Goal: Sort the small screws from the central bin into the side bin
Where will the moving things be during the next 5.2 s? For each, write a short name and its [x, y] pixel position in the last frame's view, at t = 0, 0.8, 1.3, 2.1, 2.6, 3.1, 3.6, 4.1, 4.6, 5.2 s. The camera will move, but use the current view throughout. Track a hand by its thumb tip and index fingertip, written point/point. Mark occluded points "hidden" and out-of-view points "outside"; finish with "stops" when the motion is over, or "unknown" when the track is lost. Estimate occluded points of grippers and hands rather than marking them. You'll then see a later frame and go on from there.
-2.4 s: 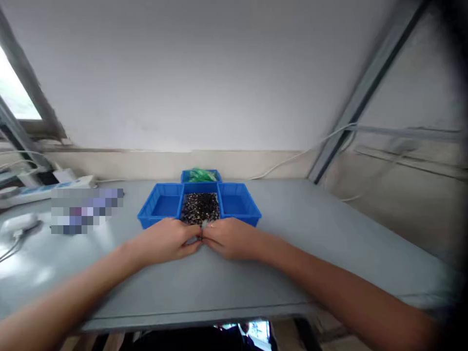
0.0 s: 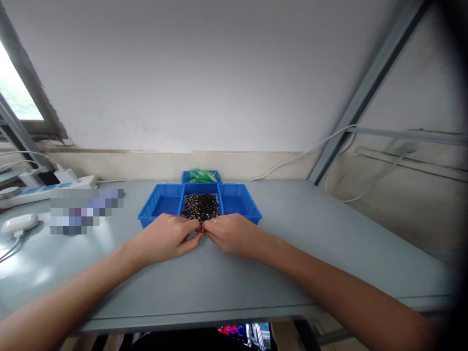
small dark screw: [202, 230] [202, 232] [202, 236] [228, 194] hidden hidden hidden hidden hidden hidden
small dark screw: hidden hidden hidden hidden hidden [187, 234] [197, 238] [202, 238] stops
left hand: [199, 236]/[194, 238] [200, 238]/[195, 237] [198, 242]/[193, 244] [194, 230]/[191, 232] [190, 229]/[194, 231] [185, 236]/[181, 240] [194, 239]/[190, 244] [200, 244]/[197, 250] [202, 243]/[198, 246] [198, 240]/[192, 246]
right hand: [208, 232]/[213, 238] [207, 238]/[211, 247] [209, 238]/[214, 240] [232, 198]/[233, 200] [216, 212]/[219, 208] [222, 215]/[221, 213] [205, 250]/[207, 249] [206, 239]/[208, 243] [205, 238]/[203, 243] [204, 241]/[209, 245]

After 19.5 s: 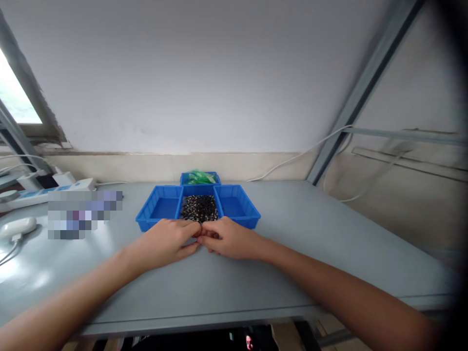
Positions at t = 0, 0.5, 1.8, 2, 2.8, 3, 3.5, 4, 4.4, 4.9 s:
left hand: [197, 243]/[193, 244] [196, 238]/[194, 242] [196, 235]/[192, 242] [197, 235]/[192, 240] [196, 237]/[190, 244] [196, 236]/[193, 241] [190, 237]/[193, 240] [191, 238]/[193, 241] [196, 234]/[191, 240] [196, 232]/[190, 238]
right hand: [201, 240]/[205, 248] [209, 242]/[211, 243] [202, 238]/[209, 241] [202, 238]/[209, 240] [201, 237]/[210, 242] [201, 237]/[208, 238] stops

